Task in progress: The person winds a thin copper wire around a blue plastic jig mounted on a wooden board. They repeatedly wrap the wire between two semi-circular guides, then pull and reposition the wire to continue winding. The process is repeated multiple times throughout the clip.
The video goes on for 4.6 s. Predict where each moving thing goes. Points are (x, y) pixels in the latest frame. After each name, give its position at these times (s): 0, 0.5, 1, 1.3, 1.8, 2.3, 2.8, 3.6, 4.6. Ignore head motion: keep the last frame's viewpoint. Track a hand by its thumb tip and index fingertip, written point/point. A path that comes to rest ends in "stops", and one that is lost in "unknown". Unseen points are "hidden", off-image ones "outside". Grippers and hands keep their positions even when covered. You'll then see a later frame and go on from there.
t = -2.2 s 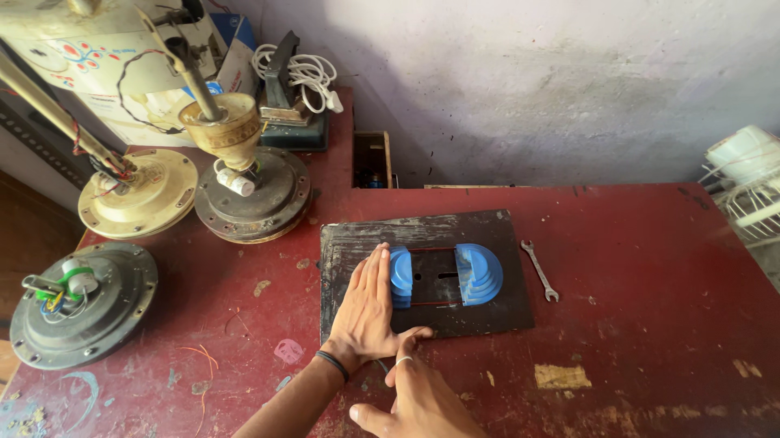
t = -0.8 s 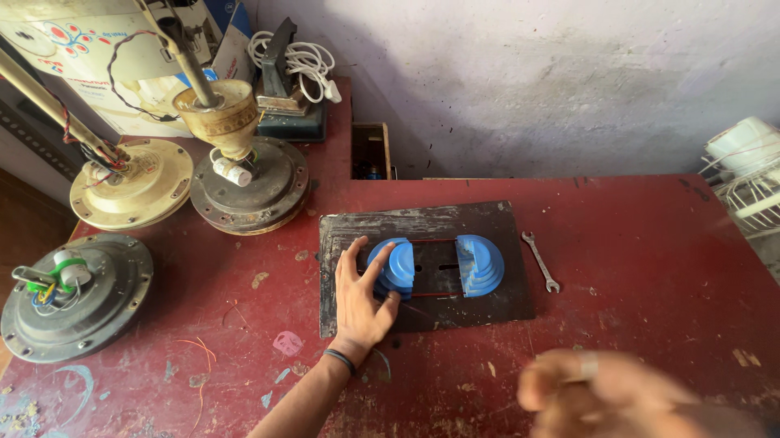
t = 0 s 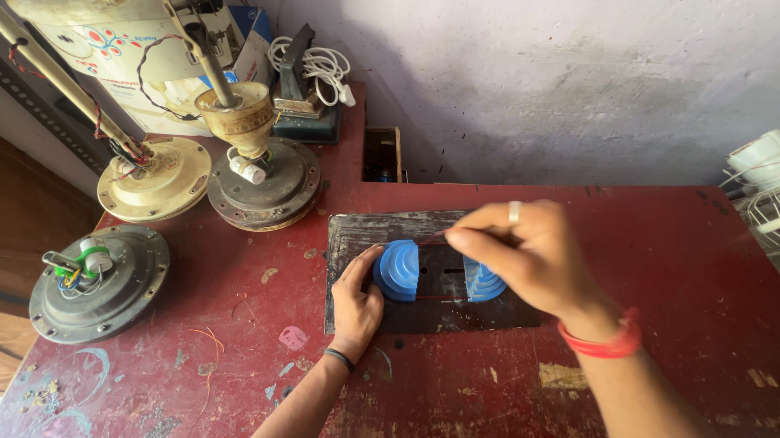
thin copper wire: (441, 238) (436, 219) (435, 246) (437, 250) (439, 250) (437, 251) (437, 248) (438, 245) (434, 300)
left hand: (366, 288)/(380, 248) (358, 272)/(358, 246) (364, 260)/(361, 256) (364, 262)/(362, 256) (362, 261)/(365, 255) (368, 250)/(364, 259) (367, 252)/(364, 260) (367, 257)/(371, 252) (377, 279)/(383, 242)
right hand: (462, 235)/(456, 236) (474, 184)/(478, 182) (486, 207)/(491, 205) (493, 217)/(498, 217) (502, 228)/(507, 231) (507, 239)/(510, 244) (508, 251)/(511, 255) (514, 277)/(506, 265) (410, 343)/(441, 306)

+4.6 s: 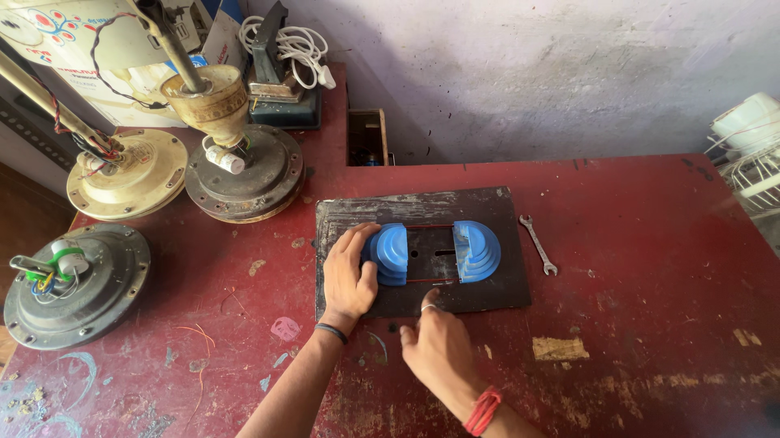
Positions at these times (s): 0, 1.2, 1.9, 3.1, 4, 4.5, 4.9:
thin copper wire: (430, 283) (430, 284) (421, 312) (499, 192) (435, 174) (506, 225) (503, 245)
left hand: (371, 265)/(375, 227) (414, 300)/(386, 224) (404, 292)/(396, 225) (388, 287)/(375, 219) (353, 267)/(364, 233) (354, 278)/(373, 236) (355, 257)/(363, 235)
right hand: (407, 328)/(437, 289) (367, 356)/(410, 310) (455, 318)/(442, 339) (656, 86)/(650, 107) (529, 98)/(524, 110) (525, 111)/(522, 123) (527, 142)/(522, 153)

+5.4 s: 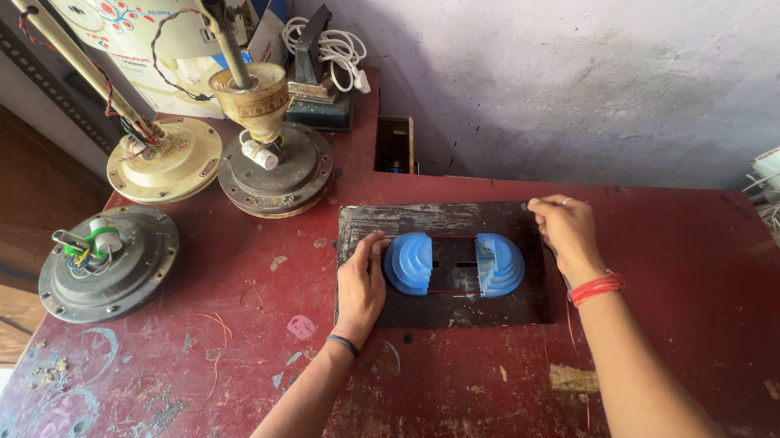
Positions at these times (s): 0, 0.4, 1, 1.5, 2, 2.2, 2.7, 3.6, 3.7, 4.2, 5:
thin copper wire: (455, 236) (458, 288) (414, 233) (410, 232) (413, 227) (418, 222) (413, 233) (427, 228) (426, 228) (456, 236) (457, 237)
left hand: (378, 241)/(381, 230) (381, 247)/(372, 220) (388, 252)/(387, 236) (391, 267)/(389, 262) (378, 285)/(382, 284) (380, 284)/(384, 278) (387, 283)/(383, 285) (382, 255)/(367, 272) stops
right hand: (535, 205)/(532, 208) (483, 210)/(486, 155) (416, 230)/(422, 223) (421, 223)/(433, 221) (427, 216)/(437, 213) (435, 207)/(447, 203) (426, 225)/(434, 222) (438, 217)/(441, 218) (440, 218)/(443, 219) (503, 226)/(506, 223) (533, 258)/(534, 258)

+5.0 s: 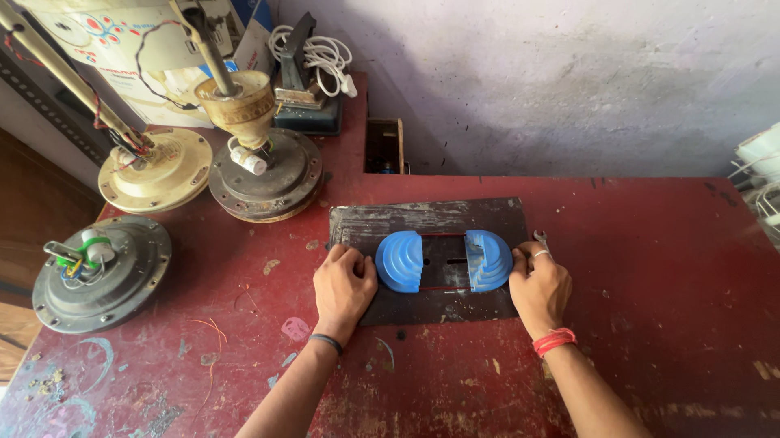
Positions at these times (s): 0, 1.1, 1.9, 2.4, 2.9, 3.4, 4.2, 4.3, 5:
thin copper wire: (444, 235) (444, 288) (442, 290) (442, 290) (412, 341) (436, 272) (442, 228) (445, 231) (445, 234)
left hand: (368, 259)/(360, 270) (375, 278)/(375, 230) (422, 314)/(380, 231) (418, 304)/(386, 232) (391, 297)/(388, 237) (378, 279)/(374, 227) (370, 259)/(373, 242) (371, 257)/(373, 242) (374, 247)/(360, 234)
right hand: (519, 251)/(519, 251) (474, 299)/(482, 288) (377, 334)/(401, 316) (334, 373)/(377, 357) (422, 375)/(428, 390) (452, 281)/(447, 281) (463, 217)/(466, 217) (462, 218)/(465, 216) (467, 220)/(470, 219)

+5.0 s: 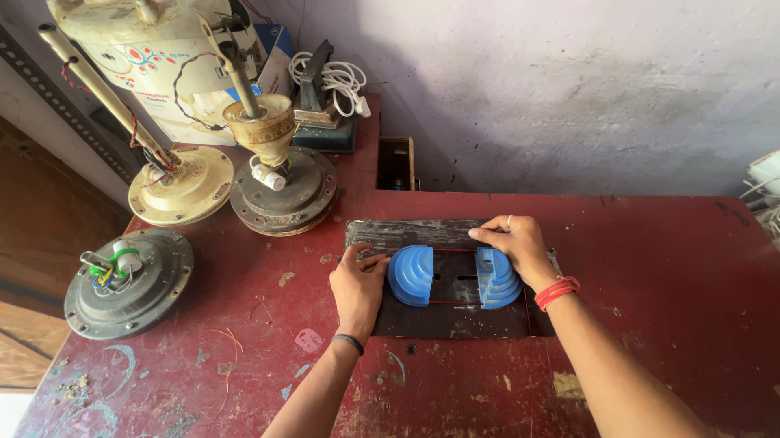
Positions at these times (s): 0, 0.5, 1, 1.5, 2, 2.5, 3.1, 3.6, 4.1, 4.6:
thin copper wire: (453, 248) (455, 250) (454, 248) (454, 251) (454, 258) (447, 249) (443, 232) (444, 237) (448, 234) (449, 233)
left hand: (384, 259)/(371, 247) (384, 257)/(375, 252) (384, 257)/(375, 251) (381, 257)/(374, 250) (377, 268)/(381, 245) (375, 268)/(386, 248) (388, 271)/(393, 227) (422, 285)/(396, 224) stops
right hand: (474, 235)/(478, 234) (474, 238)/(480, 239) (468, 224)/(474, 223) (482, 237)/(493, 235) (520, 262)/(524, 266) (507, 248)/(512, 250) (502, 233)/(507, 235) (505, 238)/(508, 239) stops

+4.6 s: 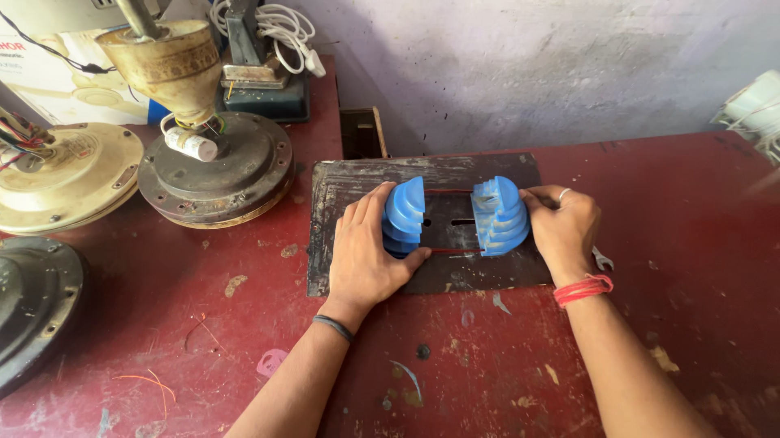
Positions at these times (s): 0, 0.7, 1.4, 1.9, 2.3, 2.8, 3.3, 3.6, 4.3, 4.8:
thin copper wire: (448, 192) (453, 250) (381, 299) (450, 318) (479, 151) (462, 179) (434, 178) (461, 200) stops
left hand: (425, 254)/(389, 182) (428, 251)/(389, 180) (457, 290)/(391, 175) (425, 260)/(420, 193) (402, 256)/(404, 191) (385, 253)/(402, 198) (375, 224)/(381, 194) (376, 217)/(382, 194) (370, 219)/(381, 202) (403, 257)/(403, 176)
right hand: (525, 191)/(530, 189) (503, 296)/(505, 283) (287, 407)/(320, 342) (415, 199)/(381, 215) (552, 134)/(516, 146) (497, 171)/(492, 174) (466, 160)/(468, 154) (486, 175)/(486, 176) (493, 178)/(477, 171) (497, 183)/(499, 179)

